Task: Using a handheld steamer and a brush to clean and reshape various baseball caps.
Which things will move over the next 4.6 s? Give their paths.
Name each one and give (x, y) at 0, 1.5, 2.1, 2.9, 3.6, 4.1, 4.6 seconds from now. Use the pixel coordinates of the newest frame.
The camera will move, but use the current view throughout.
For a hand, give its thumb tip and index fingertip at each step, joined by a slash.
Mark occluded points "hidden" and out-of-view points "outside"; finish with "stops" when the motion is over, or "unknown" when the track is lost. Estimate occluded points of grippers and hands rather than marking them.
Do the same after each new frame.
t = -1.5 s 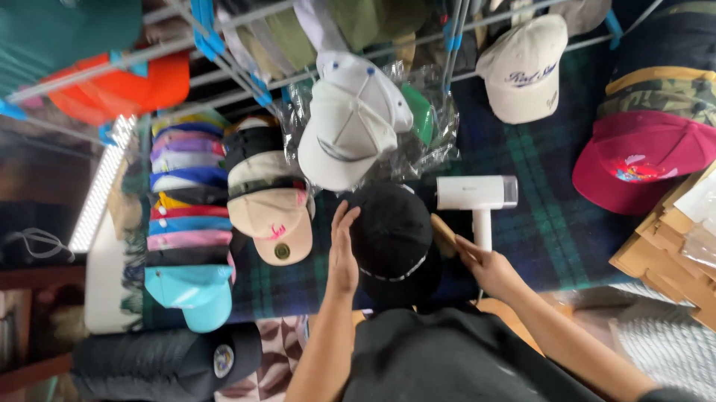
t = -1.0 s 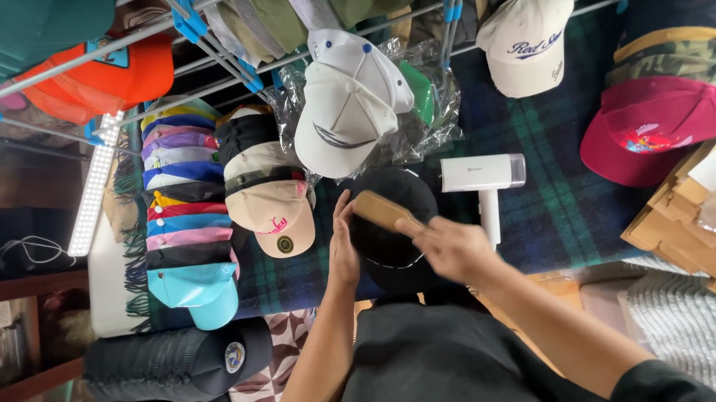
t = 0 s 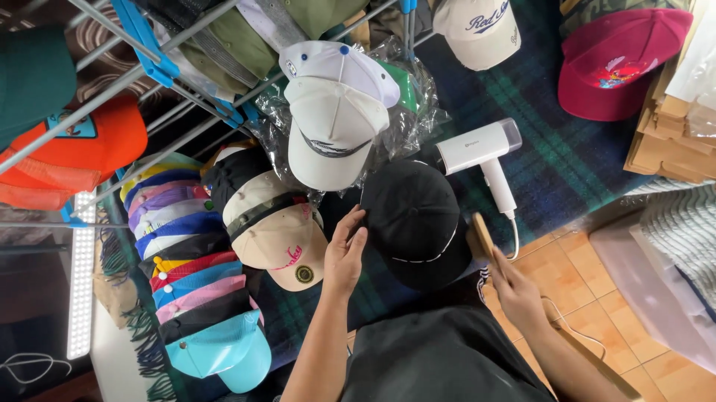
wooden brush: (482, 237) (444, 184) (356, 230) (415, 156) (385, 286) (326, 224) (350, 273)
left hand: (364, 230)/(364, 212) (403, 276)/(404, 266) (414, 275)/(409, 263) (402, 284)/(405, 268) (379, 263)/(392, 264) (361, 274)/(399, 258) (393, 263)/(401, 264)
right hand: (493, 270)/(494, 250) (490, 200)/(471, 180) (364, 213)/(361, 214) (461, 147)/(431, 148) (399, 272)/(412, 271) (341, 218)/(353, 219) (362, 251)/(368, 254)

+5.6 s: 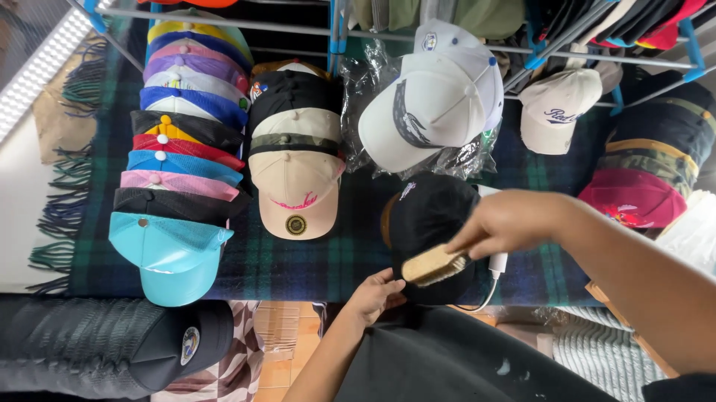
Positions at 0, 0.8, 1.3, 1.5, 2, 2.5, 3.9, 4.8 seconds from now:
wooden brush: (433, 266) (434, 218) (489, 191) (494, 199) (490, 194) (486, 243) (518, 246) (489, 235)
left hand: (406, 282)/(411, 269) (400, 275)/(394, 277) (403, 275)/(397, 263) (403, 277)/(400, 267) (415, 265)/(414, 262) (409, 261)/(414, 264) (393, 257)/(394, 259) (407, 259)/(404, 265)
right hand: (473, 255)/(450, 252) (477, 233)/(452, 219) (512, 231)/(507, 210) (506, 237)/(507, 213) (500, 227)/(498, 207) (476, 276)/(491, 257) (500, 282)/(502, 275) (473, 268)/(487, 251)

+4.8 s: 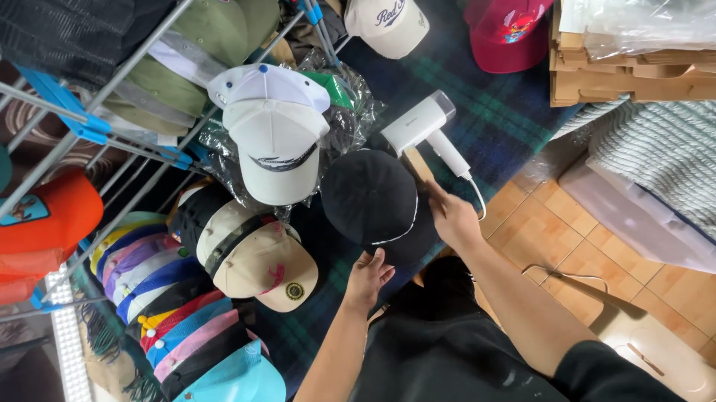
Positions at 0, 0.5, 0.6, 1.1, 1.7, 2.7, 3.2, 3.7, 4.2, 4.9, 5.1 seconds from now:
wooden brush: (418, 168) (389, 194) (355, 246) (339, 156) (354, 143) (368, 255) (436, 211) (461, 267) (381, 232) (322, 230) (314, 212)
left hand: (381, 245)/(386, 250) (385, 247)/(390, 250) (386, 248)/(390, 252) (384, 247)/(391, 249) (383, 249)/(390, 249) (390, 255)/(393, 251) (388, 256)/(391, 254) (388, 256)/(394, 252) (412, 262)/(415, 257) (326, 251)/(323, 242) (316, 236)/(301, 228)
right hand: (432, 202)/(429, 180) (409, 242)/(407, 241) (398, 269)/(393, 269) (370, 177)/(373, 176) (388, 148)/(368, 137) (403, 260)/(401, 257) (451, 252)/(450, 222) (491, 297)/(480, 275) (410, 295)/(409, 255) (434, 256)/(434, 253) (423, 246)/(423, 245)

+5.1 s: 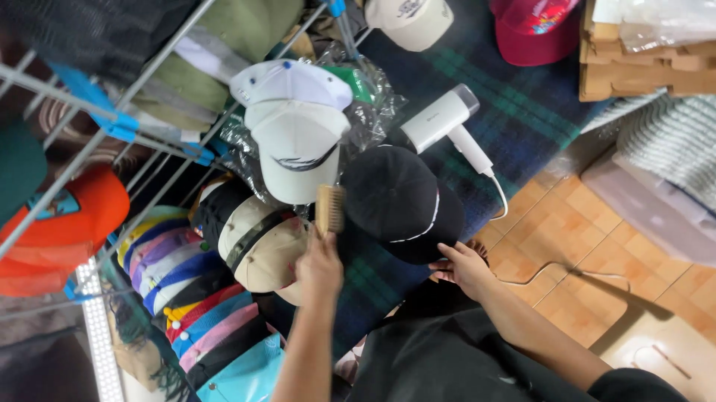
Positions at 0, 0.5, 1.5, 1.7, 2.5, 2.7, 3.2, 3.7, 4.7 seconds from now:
wooden brush: (329, 211) (433, 168) (364, 160) (343, 224) (361, 251) stops
nested pair of white caps: (294, 128) (294, 128) (294, 128) (294, 128) (294, 128) (294, 128) (289, 129) (297, 200) outside
left hand: (331, 235)/(316, 227) (419, 178)/(414, 158) (359, 181)/(342, 172) (348, 253)/(340, 241) (337, 253)/(334, 248) (308, 217)/(294, 220) (301, 178)/(287, 193) (294, 251)/(281, 248) outside
right hand: (438, 245)/(438, 244) (430, 248)/(426, 249) (439, 250)/(437, 257) (445, 250)/(446, 256) (460, 215)/(460, 229) (448, 131)/(441, 140) (306, 118)/(306, 103) (324, 176)/(343, 185) (207, 376)/(202, 376)

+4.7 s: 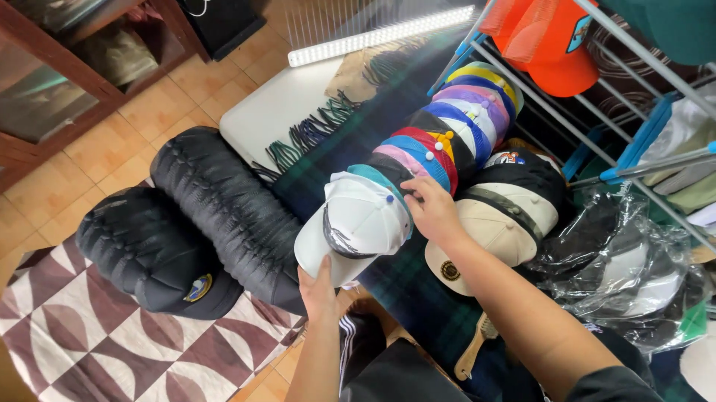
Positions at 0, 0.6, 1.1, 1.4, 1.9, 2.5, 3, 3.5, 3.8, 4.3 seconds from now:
nested pair of white caps: (356, 226) (365, 216) (320, 185) (310, 134) (311, 137) (305, 136) (310, 148) (311, 148) (310, 149) (325, 138)
left hand: (325, 257)/(307, 252) (329, 250)/(326, 249) (285, 232)/(275, 221) (299, 181)/(290, 176) (302, 181)/(291, 175) (299, 184)/(293, 185) (307, 200)/(302, 194) (299, 190)/(297, 195) (301, 192)/(297, 193) (309, 177)/(299, 174)
right hand: (407, 196)/(401, 188) (410, 188)/(409, 185) (446, 244)/(437, 235) (439, 279)/(429, 270) (450, 291)/(440, 283) (456, 318)/(446, 312) (455, 316)/(444, 309) (469, 325)/(458, 318) (471, 332)/(461, 324) (476, 338)/(464, 329)

